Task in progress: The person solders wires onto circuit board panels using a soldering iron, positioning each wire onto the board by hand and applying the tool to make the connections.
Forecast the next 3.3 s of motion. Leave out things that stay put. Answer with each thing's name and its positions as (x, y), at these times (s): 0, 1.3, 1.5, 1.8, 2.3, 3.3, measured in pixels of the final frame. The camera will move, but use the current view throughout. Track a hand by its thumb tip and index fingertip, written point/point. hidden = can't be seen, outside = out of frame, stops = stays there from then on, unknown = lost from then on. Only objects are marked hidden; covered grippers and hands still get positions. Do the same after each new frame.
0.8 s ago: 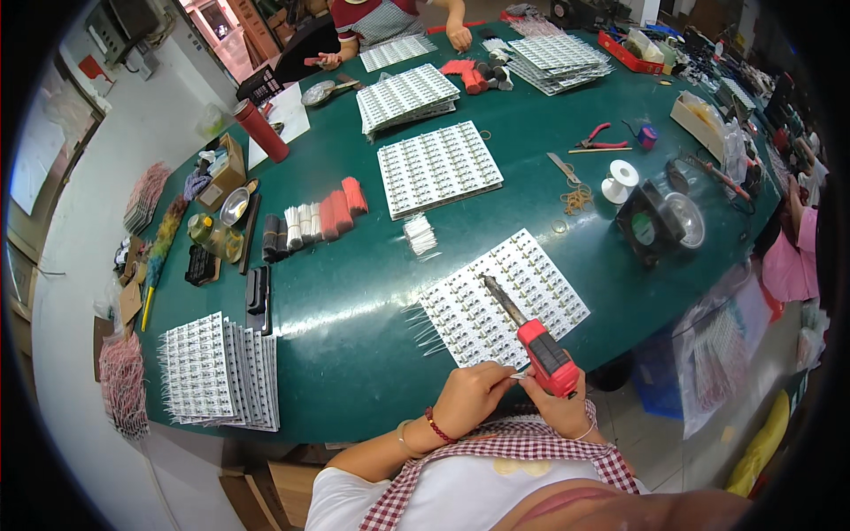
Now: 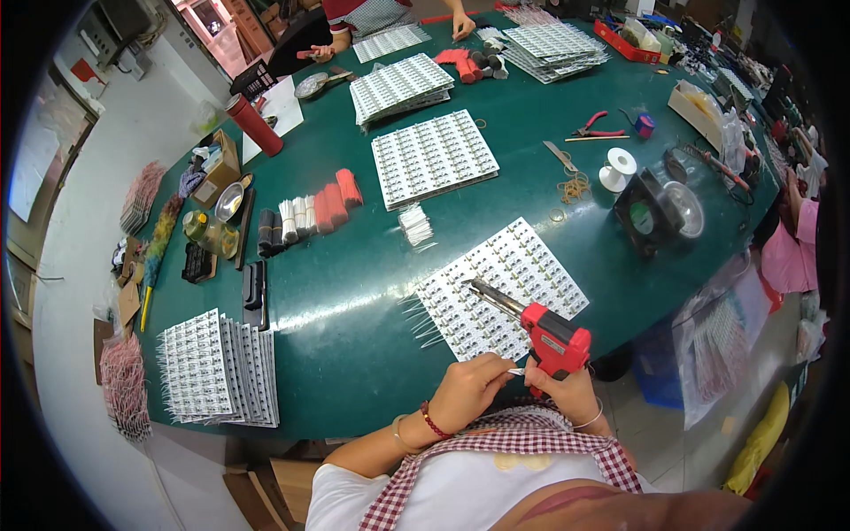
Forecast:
red and black soldering gun: (547, 335) (564, 348) (555, 366) (556, 381) (558, 384) (561, 391)
small bunch of white wires: (515, 372) (443, 351) (449, 352) stops
left hand: (507, 377)/(513, 365) (424, 358)/(437, 345) (432, 364)/(446, 346) (434, 364)/(447, 346) (436, 362)/(447, 343) (436, 365)/(449, 350)
right hand: (528, 368)/(531, 367) (560, 374)/(553, 357) (546, 391)/(545, 391) (545, 408)/(544, 405) (538, 417)/(541, 405) (543, 420)/(543, 408)

